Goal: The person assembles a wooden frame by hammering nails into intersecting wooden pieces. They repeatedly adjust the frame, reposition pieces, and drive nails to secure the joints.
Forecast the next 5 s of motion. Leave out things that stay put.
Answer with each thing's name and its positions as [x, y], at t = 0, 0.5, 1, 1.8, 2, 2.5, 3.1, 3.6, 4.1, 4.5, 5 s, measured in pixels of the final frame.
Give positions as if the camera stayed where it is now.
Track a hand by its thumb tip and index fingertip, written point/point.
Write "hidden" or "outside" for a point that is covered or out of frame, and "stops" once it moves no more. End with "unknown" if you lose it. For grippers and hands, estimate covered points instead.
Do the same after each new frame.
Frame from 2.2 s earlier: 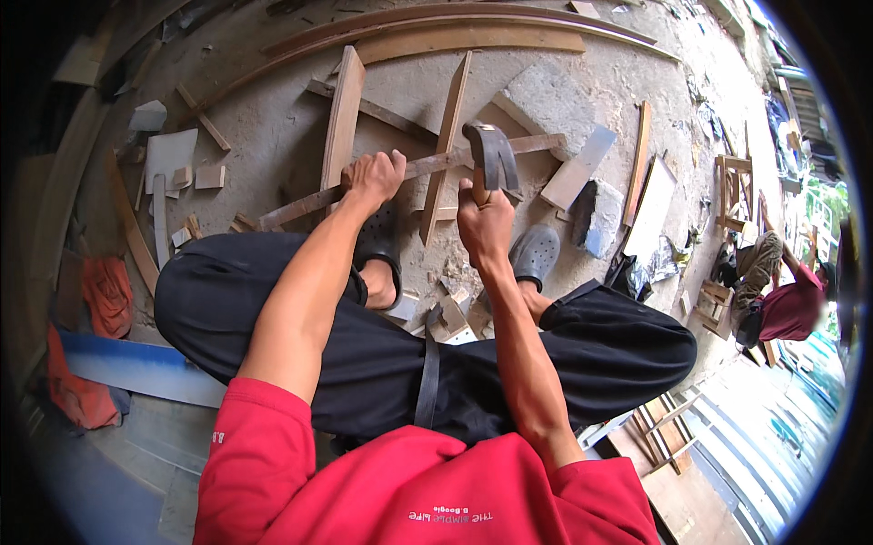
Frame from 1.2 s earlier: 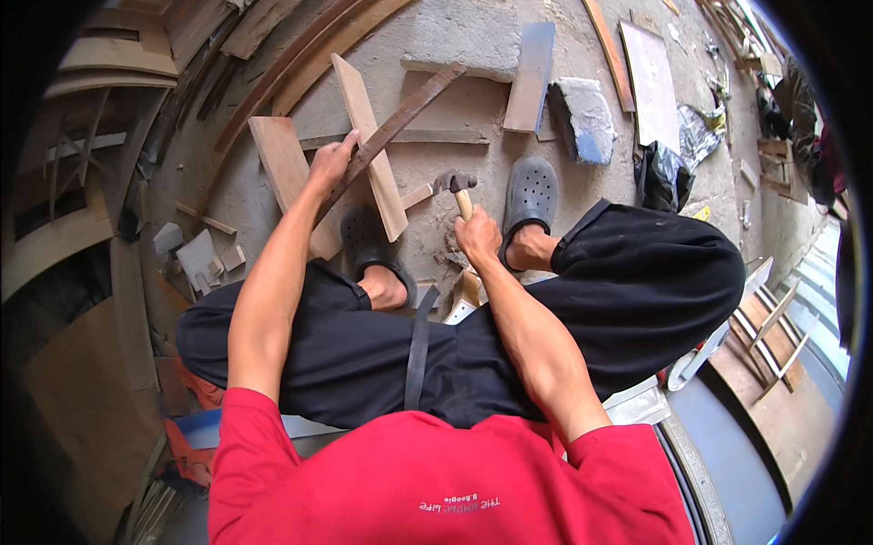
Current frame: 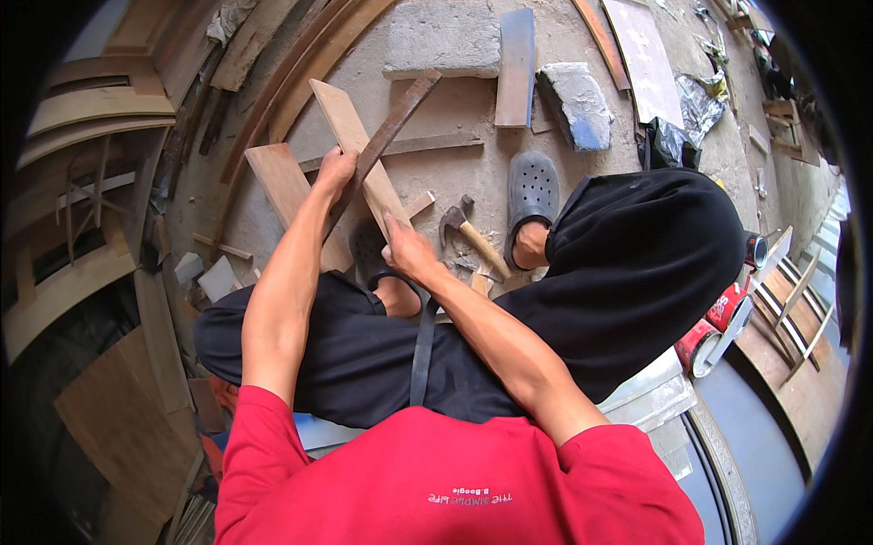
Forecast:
wooden frame of two dark sticks and two plywood shelves: [349, 173] [349, 173] [341, 178] [291, 121] [307, 135] [291, 161] [302, 166] [282, 168] [287, 167] [292, 175] [280, 165]
left hand: [356, 154]/[356, 154] [358, 149]/[357, 152] [336, 147]/[334, 170] [189, 173]/[226, 140] [211, 174]/[251, 140] [191, 151]/[241, 138] [248, 227]/[256, 229] [231, 221]/[234, 220] [226, 220]/[227, 214] [239, 228]/[246, 233] [230, 228]/[238, 225]
right hand: [388, 248]/[390, 207] [393, 247]/[390, 207] [405, 202]/[426, 199] [321, 82]/[342, 48] [333, 91]/[353, 56] [305, 170]/[344, 134] [326, 181]/[336, 134] [339, 186]/[322, 142] [330, 181]/[324, 162] [349, 176]/[342, 160] [350, 69]/[364, 63]

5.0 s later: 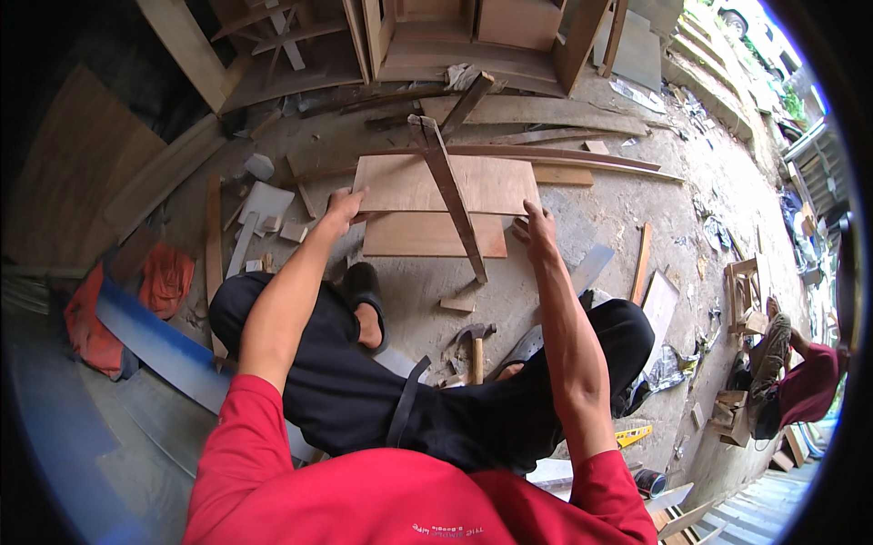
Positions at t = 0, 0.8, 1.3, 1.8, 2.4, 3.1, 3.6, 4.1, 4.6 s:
wooden frame of two dark sticks and two plywood shelves: [442, 199] [446, 219] [443, 211] [442, 217] [450, 215] [453, 212] [458, 213] [455, 202] [471, 205]
left hand: [369, 187]/[368, 192] [347, 173]/[366, 180] [360, 207]/[365, 201] [351, 184]/[359, 181] [362, 178]/[367, 177] [367, 200]/[376, 202] [368, 201]/[378, 203] [361, 167]/[368, 169] [390, 193]/[396, 194]
right hand: [531, 201]/[532, 204] [476, 242]/[487, 253] [471, 236]/[480, 243] [470, 240]/[481, 245] [476, 246]/[488, 249] [482, 238]/[492, 243] [481, 241]/[491, 245] [478, 238]/[489, 242] [481, 254]/[494, 255]

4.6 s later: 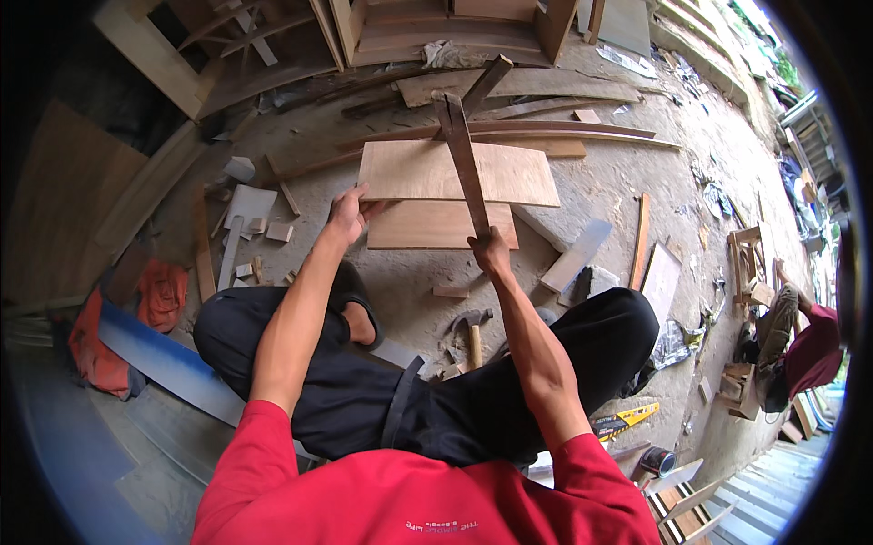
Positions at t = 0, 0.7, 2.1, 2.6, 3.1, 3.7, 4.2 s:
wooden frame of two dark sticks and two plywood shelves: [450, 188] [445, 196] [439, 197] stops
left hand: [362, 185]/[369, 186] [411, 217]/[412, 175] [455, 235]/[450, 226] [457, 238]/[449, 228] [454, 244]/[449, 230] [446, 249]/[442, 232] [412, 230]/[418, 215]
right hand: [465, 239]/[480, 237] [466, 258]/[476, 244] [512, 205]/[530, 184] [518, 208]/[531, 187] [517, 209]/[530, 188] [522, 217]/[533, 199] [522, 218]/[534, 198]

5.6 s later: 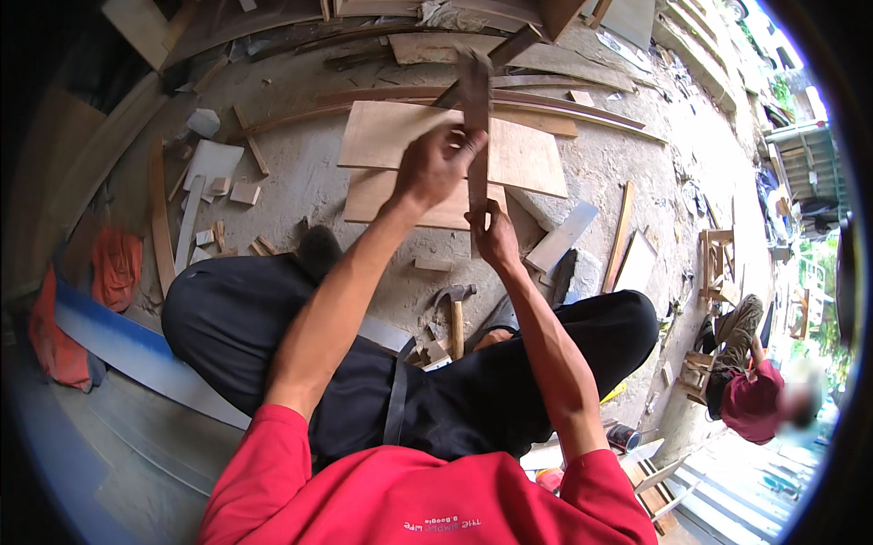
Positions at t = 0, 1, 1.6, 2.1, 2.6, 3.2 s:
wooden frame of two dark sticks and two plywood shelves: [447, 163] [481, 176] [466, 183] [471, 181] [489, 164] [491, 176]
left hand: [479, 134]/[468, 135] [515, 155]/[513, 182] [496, 124]/[524, 149] [454, 119]/[468, 134] [446, 110]/[464, 128] [470, 114]/[480, 133]
right hand: [464, 216]/[479, 204] [537, 207]/[529, 212] [544, 203]/[528, 216] [525, 209]/[516, 219] [505, 213]/[521, 207] [503, 209]/[515, 204]

